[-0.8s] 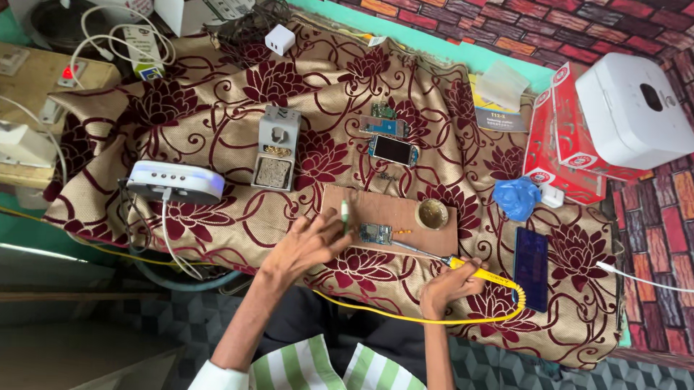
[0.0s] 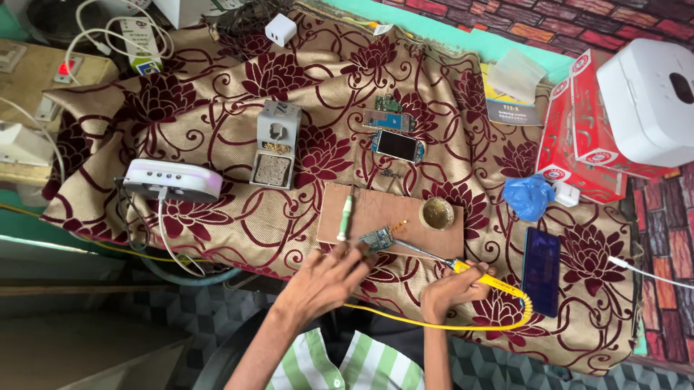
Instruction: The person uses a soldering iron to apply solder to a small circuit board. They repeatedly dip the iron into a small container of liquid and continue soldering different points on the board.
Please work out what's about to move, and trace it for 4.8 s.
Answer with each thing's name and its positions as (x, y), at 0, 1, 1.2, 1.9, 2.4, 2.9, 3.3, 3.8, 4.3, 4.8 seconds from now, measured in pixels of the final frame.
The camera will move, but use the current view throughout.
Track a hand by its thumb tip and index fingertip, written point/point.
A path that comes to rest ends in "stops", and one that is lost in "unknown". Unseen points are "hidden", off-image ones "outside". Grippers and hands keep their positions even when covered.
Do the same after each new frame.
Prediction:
yellow soldering iron: (461, 268) (467, 274) (470, 276) (481, 280) (482, 282) (505, 274) (482, 258) (469, 250) (471, 250) (477, 276)
small blue circuit board: (376, 239) (378, 225) (383, 229) (389, 240) (392, 231) stops
left hand: (349, 279)/(360, 261) (367, 249)/(382, 220) (359, 249)/(382, 206) (363, 241)/(375, 237) (385, 243)/(383, 214) (362, 247)/(342, 220) (358, 241)/(339, 214) (349, 230)/(340, 219) (348, 230)/(337, 218) (351, 238)/(342, 222)
right hand: (480, 266)/(475, 266) (491, 273)/(478, 273) (494, 276)/(479, 273) (506, 285)/(488, 281) (508, 286)/(488, 281) (526, 293)/(516, 279) (488, 260)/(489, 260) (474, 245)/(475, 257) (483, 249)/(479, 264) (513, 289)/(486, 278)

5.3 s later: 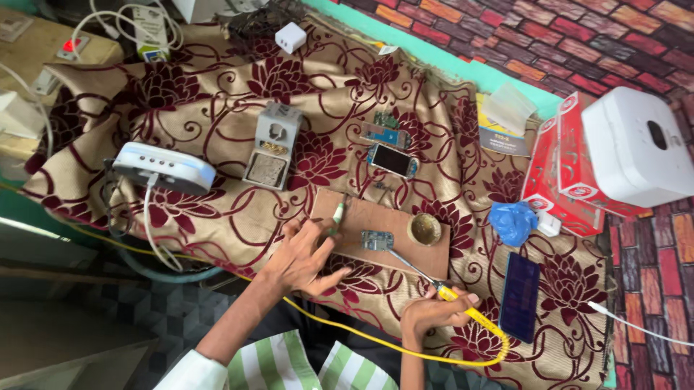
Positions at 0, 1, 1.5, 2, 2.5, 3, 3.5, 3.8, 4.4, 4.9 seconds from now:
green and white screwdriver: (338, 217) (355, 218) (353, 218) stops
left hand: (346, 274)/(332, 239) (350, 288)/(345, 230) (351, 303)/(362, 244) (351, 321)/(370, 249) (351, 320)/(370, 252) (351, 317)/(363, 255) (352, 318)/(362, 258) (352, 317)/(361, 258) (352, 317)/(365, 255) (350, 316)/(361, 259)

